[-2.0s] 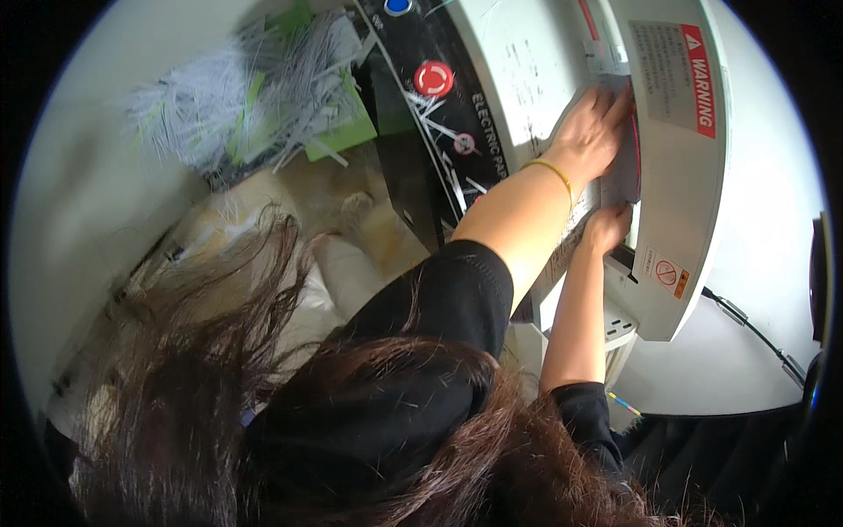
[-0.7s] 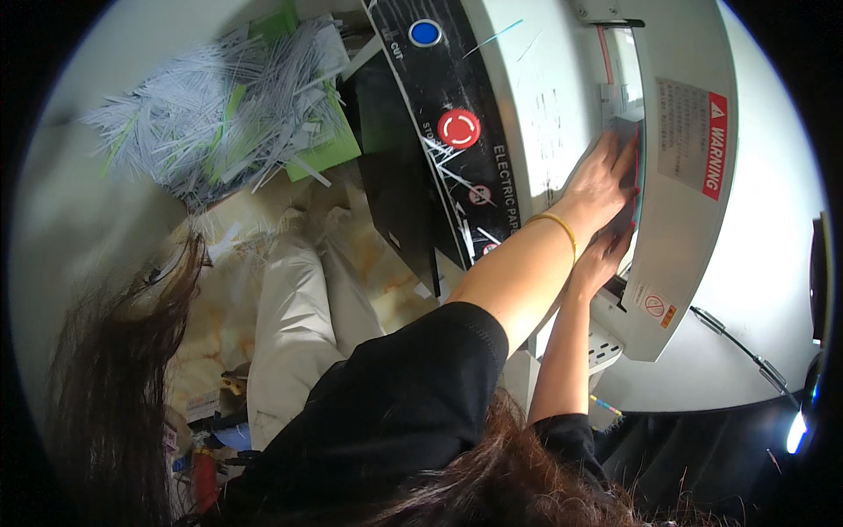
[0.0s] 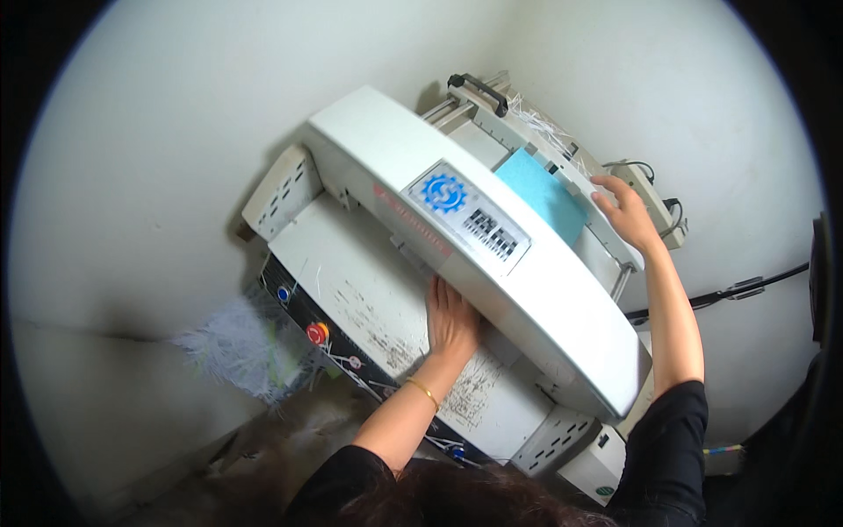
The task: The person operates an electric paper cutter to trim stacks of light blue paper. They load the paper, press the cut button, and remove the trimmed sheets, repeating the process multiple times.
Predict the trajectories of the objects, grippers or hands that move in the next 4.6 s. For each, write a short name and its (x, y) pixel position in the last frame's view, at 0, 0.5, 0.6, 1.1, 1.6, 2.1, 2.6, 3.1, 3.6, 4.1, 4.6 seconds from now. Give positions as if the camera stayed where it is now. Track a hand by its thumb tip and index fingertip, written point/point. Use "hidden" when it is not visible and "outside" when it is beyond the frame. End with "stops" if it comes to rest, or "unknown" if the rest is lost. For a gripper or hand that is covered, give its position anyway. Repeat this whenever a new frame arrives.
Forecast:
light blue paper stack: (533, 204) (515, 221) (514, 219) (515, 218) (518, 218) (468, 289) (485, 273) stops
left hand: (475, 306)/(467, 271) (474, 314)/(463, 297) (473, 313)/(463, 299) (472, 312)/(462, 299) (474, 313)/(466, 290) (465, 289)/(458, 268) (480, 279)/(472, 249) stops
right hand: (595, 197)/(596, 180) (536, 165)/(556, 167) (536, 166)/(559, 166) (536, 169)/(559, 166) (535, 170)/(557, 165) (613, 190)/(609, 159) (497, 349)/(516, 322) stops

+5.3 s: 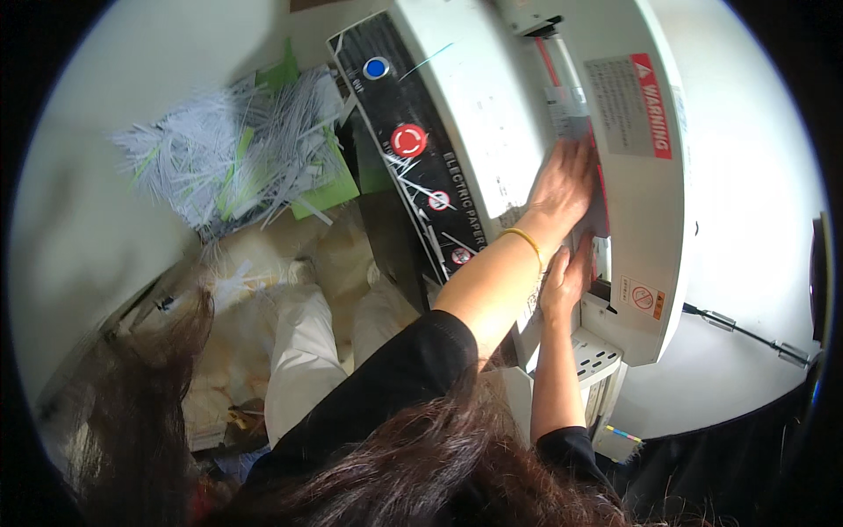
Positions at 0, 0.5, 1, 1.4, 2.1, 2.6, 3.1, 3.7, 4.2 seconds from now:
light blue paper stack: (593, 182) (656, 151) (624, 153) (616, 151) (566, 186) (596, 179) (595, 180) (648, 162) (635, 153)
left hand: (583, 181)/(590, 153) (571, 202)/(575, 153) (554, 201)/(555, 170) (551, 197)/(541, 171) (565, 190)/(568, 160) (590, 190)/(595, 157) (587, 205)/(588, 161) (562, 217)/(566, 181) (556, 207)/(563, 183)
right hand: (563, 250)/(588, 234) (673, 413)/(651, 362) (677, 118)/(665, 126) (666, 107)/(643, 113) (730, 194)/(721, 164) (716, 339)/(706, 315) (701, 346)/(691, 326) (649, 266)/(649, 261) (643, 238)/(645, 230)

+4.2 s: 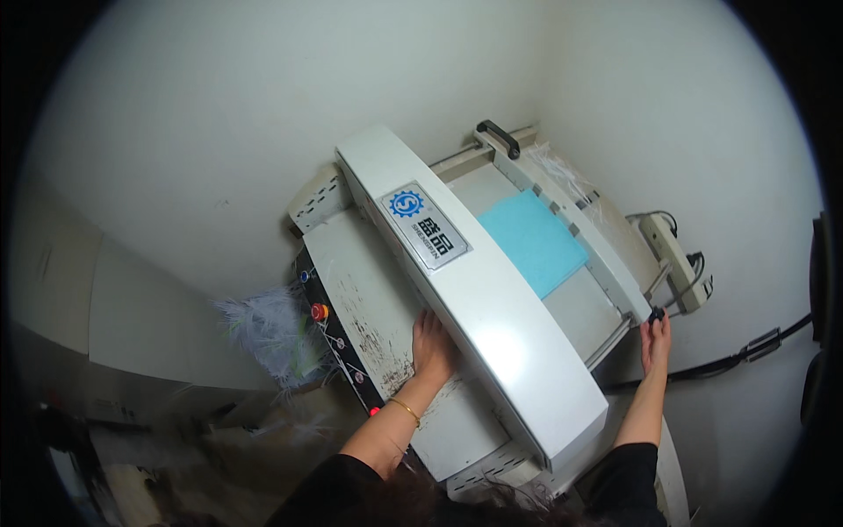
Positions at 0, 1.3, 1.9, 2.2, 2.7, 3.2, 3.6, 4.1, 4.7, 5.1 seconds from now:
light blue paper stack: (529, 245) (551, 233) (552, 229) (552, 233) (552, 234) (540, 214) (530, 234) (473, 309) stops
left hand: (457, 334)/(454, 311) (488, 330)/(462, 295) (481, 325)/(463, 298) (485, 327)/(465, 299) (484, 326)/(461, 298) (484, 321)/(467, 298) (460, 335)/(445, 307) (416, 343)/(404, 305) (316, 311)/(322, 298) (372, 322)/(379, 299)
right hand: (657, 321)/(662, 310) (574, 298)/(573, 297) (572, 298)/(572, 298) (572, 300)/(572, 300) (572, 302)/(571, 302) (567, 298)/(567, 299) (717, 335)/(714, 333) (555, 500)/(626, 505) (440, 457)/(470, 466) (414, 441)/(430, 434)

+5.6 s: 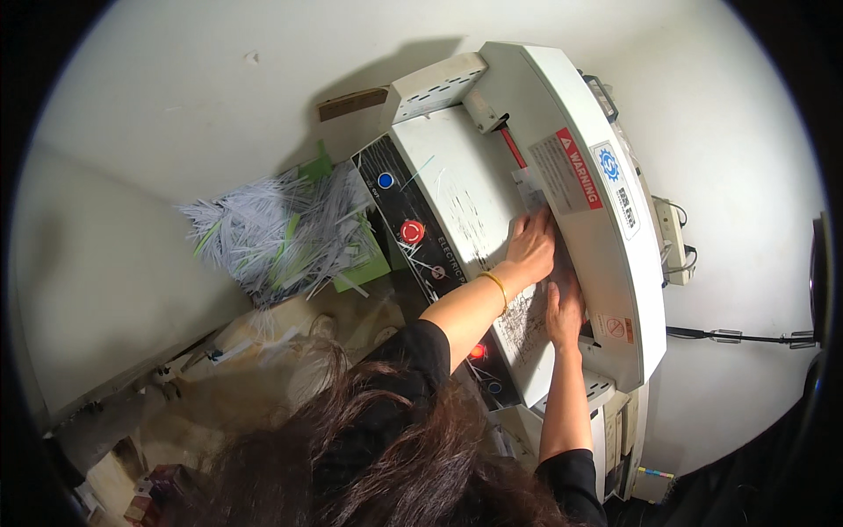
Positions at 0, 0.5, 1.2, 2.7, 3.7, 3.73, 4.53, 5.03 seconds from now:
left hand: (545, 247)/(551, 218) (514, 234)/(522, 205) (390, 221)/(393, 214) (399, 219)/(401, 212) (382, 218)/(386, 217) (381, 218)/(385, 216) (364, 209)/(370, 213) (491, 292)/(503, 275)
right hand: (551, 286)/(572, 271) (523, 354)/(537, 334) (498, 382)/(516, 378) (505, 381)/(510, 379) (490, 378)/(514, 383) (488, 378)/(513, 384) (479, 372)/(506, 389) (494, 392)/(504, 391)

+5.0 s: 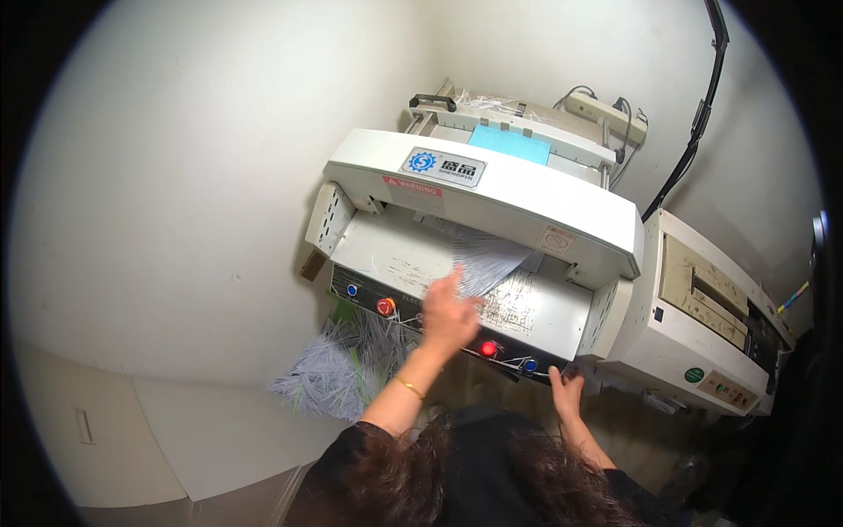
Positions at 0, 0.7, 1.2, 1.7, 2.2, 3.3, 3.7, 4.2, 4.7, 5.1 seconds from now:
light blue paper stack: (508, 148) (508, 148) (498, 154) (460, 241) (459, 251) (569, 526) (636, 526) (732, 358) (699, 321) (699, 318)
bunch of paper trimmings: (487, 261) (333, 364) hidden hidden hidden hidden hidden hidden hidden hidden
white printed sheets: (467, 248) (467, 248) (460, 264) (453, 279) (452, 304) (487, 301) stops
left hand: (453, 305)/(451, 288) (282, 410)/(268, 393) (440, 241)/(432, 221) (429, 261)/(422, 231) (419, 278)/(413, 249) (449, 314)/(463, 308) outside (309, 472)/(304, 465) (708, 367)/(700, 378) (686, 471)/(683, 470)
right hand: (550, 370)/(569, 363) (512, 328)/(516, 311) (501, 270)/(534, 251) (482, 306)/(509, 283) (484, 288)/(480, 285) outside outside (732, 410)/(726, 386) (695, 353)/(686, 344) (578, 507)/(577, 502)

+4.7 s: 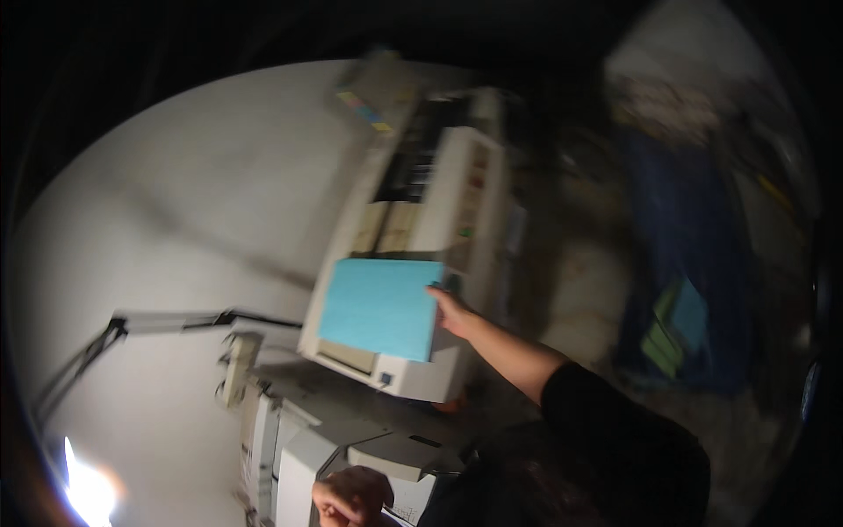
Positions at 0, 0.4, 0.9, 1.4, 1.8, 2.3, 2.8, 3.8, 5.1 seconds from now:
light blue paper stack: (689, 314) (689, 314) (689, 314) (687, 306) (709, 289) (744, 312) (653, 356) outside outside
white printed sheets: (411, 498) (411, 498) (411, 498) (411, 498) (411, 498) (411, 498) (411, 498) outside outside
left hand: outside/(356, 523) (541, 337)/(545, 326) (629, 335)/(623, 337) (635, 335)/(625, 338) (614, 345)/(606, 346) (662, 298)/(670, 297) (619, 399)/(585, 365) outside outside
right hand: (422, 291)/(417, 297) (619, 344)/(613, 345) (675, 362)/(666, 367) (678, 344)/(674, 350) (700, 323)/(701, 329) (741, 375)/(729, 358) (696, 349)/(679, 334) (523, 493)/(506, 495) outside

